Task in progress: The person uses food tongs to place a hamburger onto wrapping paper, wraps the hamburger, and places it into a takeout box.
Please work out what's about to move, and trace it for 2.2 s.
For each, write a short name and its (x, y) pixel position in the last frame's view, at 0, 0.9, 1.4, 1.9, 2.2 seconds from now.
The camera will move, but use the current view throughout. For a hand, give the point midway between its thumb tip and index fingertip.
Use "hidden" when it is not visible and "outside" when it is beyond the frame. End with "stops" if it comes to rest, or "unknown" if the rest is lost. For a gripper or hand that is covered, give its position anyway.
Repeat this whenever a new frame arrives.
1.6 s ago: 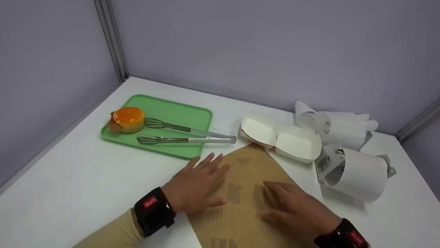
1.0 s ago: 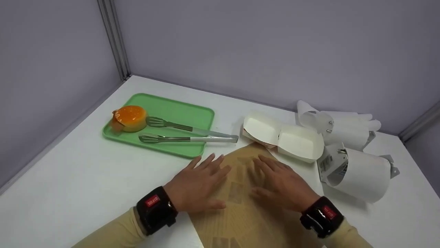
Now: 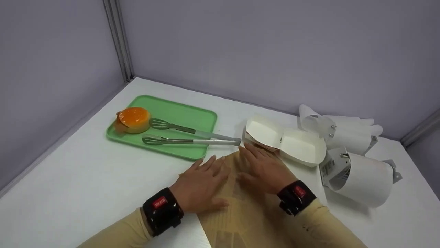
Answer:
right hand: (240, 159) (228, 144) (220, 140) (216, 140) (215, 144)

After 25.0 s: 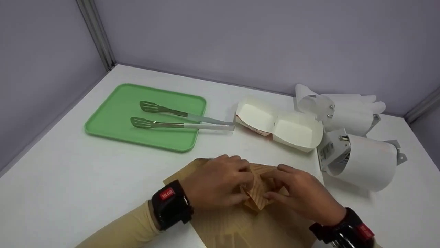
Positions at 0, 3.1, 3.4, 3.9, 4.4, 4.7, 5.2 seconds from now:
left hand: (249, 190) (254, 201) (254, 201) stops
right hand: (261, 187) outside (257, 245) (273, 227) (270, 223) (271, 230) outside

